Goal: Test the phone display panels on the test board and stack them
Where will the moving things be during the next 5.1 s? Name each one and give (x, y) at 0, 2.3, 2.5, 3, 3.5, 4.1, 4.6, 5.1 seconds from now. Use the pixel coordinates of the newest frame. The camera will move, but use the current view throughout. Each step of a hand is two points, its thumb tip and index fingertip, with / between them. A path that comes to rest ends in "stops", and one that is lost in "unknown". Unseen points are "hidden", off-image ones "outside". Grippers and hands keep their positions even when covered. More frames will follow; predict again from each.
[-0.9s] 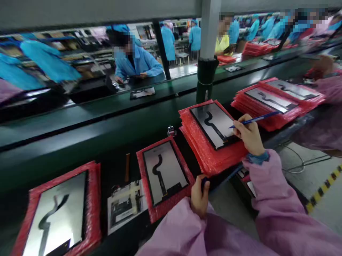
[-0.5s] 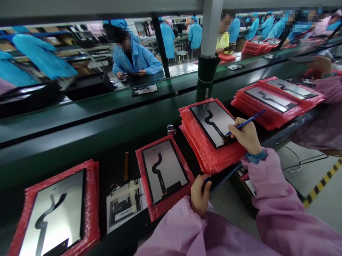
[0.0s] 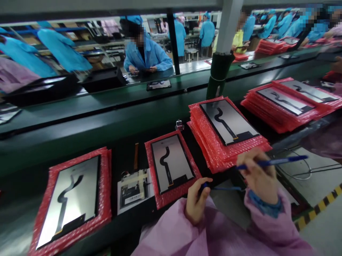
blue pen: (273, 162) (187, 146) stops
orange test ribbon cable: (136, 156) (136, 156) (136, 156) (136, 156) (136, 156) (136, 156) (130, 152) (136, 160)
left hand: (208, 185)/(211, 181) (140, 195)/(120, 185) (139, 195)/(120, 185) (136, 197)/(120, 183) (132, 163)/(128, 158) (132, 154)/(129, 150) (130, 153)/(136, 152) (135, 158)/(140, 159)

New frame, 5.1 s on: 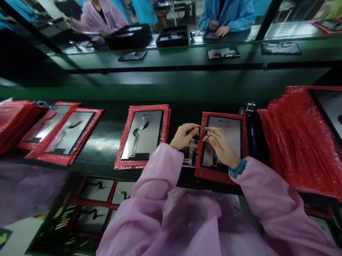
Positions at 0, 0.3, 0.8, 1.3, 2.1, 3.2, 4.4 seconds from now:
orange test ribbon cable: (196, 130) hidden hidden hidden hidden (199, 137) (194, 129)
left hand: (199, 127)/(200, 131) (200, 134)/(199, 140) (203, 138)/(201, 143) (203, 138)/(201, 144) (203, 137)/(200, 144) (204, 140)/(202, 142) (191, 163)/(198, 155)
right hand: (210, 137)/(203, 140) (207, 139)/(207, 144) (207, 139)/(208, 144) (207, 138)/(207, 144) (205, 140)/(205, 144) (205, 141)/(203, 143) (234, 174)/(238, 165)

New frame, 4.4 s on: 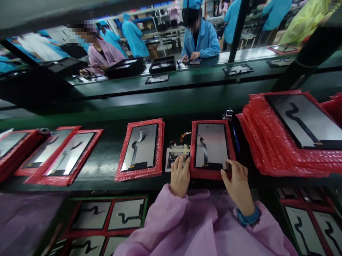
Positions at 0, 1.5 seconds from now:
display panel with flex cable: (212, 146) (182, 140)
left hand: (185, 166)/(191, 158) (173, 131)/(175, 127)
right hand: (223, 169)/(225, 161) (193, 157)/(197, 146)

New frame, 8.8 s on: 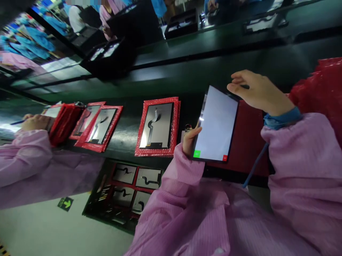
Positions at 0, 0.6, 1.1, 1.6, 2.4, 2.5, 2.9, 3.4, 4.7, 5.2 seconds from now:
display panel with flex cable: (216, 125) (225, 128) (233, 130) (253, 135) (239, 134) (238, 134) stops
orange test ribbon cable: (188, 127) (188, 127) (188, 127) (188, 127) (188, 127) (188, 127) (206, 119) hidden (200, 114) (200, 114)
left hand: (199, 121)/(213, 123) (210, 140)/(213, 132) (200, 154)/(205, 144) (204, 154)/(204, 142) (210, 160)/(217, 151) (210, 160)/(217, 150) (209, 121)/(211, 120) (213, 125)/(211, 129) (189, 108)/(197, 107) (228, 158)/(226, 139)

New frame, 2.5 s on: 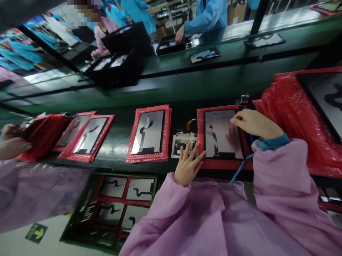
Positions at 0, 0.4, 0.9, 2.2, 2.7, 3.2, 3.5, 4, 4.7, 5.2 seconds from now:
display panel with flex cable: (222, 134) (221, 134) (221, 134) (220, 134) (220, 134) (223, 135) (225, 135) (225, 134) (147, 126) (149, 130)
red bubble wrap sleeve: (222, 138) (222, 138) (222, 138) (222, 138) (222, 138) (228, 137) (228, 136) (226, 135) (149, 131) (150, 134)
left hand: (200, 161)/(206, 151) (196, 124)/(198, 123) (201, 128)/(200, 132) (178, 113)/(186, 113) (216, 158)/(212, 140) (214, 158)/(203, 137) (213, 158)/(209, 138) unknown
right hand: (226, 123)/(230, 126) (206, 122)/(205, 127) (205, 131)/(202, 131) (214, 114)/(212, 121) (231, 110)/(228, 105) (238, 102)/(232, 104) (242, 101)/(238, 104) (252, 94)/(246, 99) (229, 104)/(225, 109) (220, 118)/(217, 119)

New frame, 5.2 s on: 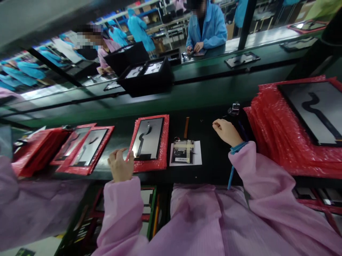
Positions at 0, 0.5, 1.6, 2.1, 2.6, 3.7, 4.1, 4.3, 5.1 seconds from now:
display panel with flex cable: (315, 112) (315, 112) (254, 141) (232, 152) (233, 151) (220, 144) (219, 145) (220, 145) (225, 147)
red bubble wrap sleeve: (310, 118) (310, 118) (252, 147) (231, 157) (231, 156) (221, 149) stops
left hand: (133, 152)/(130, 150) (230, 161)/(234, 157) (242, 156)/(235, 152) (220, 166)/(216, 162) (210, 177)/(213, 160) (211, 170)/(210, 155) (191, 130)/(185, 126) (188, 129)/(187, 129) (190, 122)/(192, 123)
right hand: (213, 126)/(211, 127) (300, 160)/(313, 148) (274, 186)/(278, 174) (256, 169)/(256, 161) (253, 172)/(256, 166) (239, 156)/(239, 156) (215, 134)/(214, 126) (210, 144)/(214, 123) (211, 144)/(210, 129)

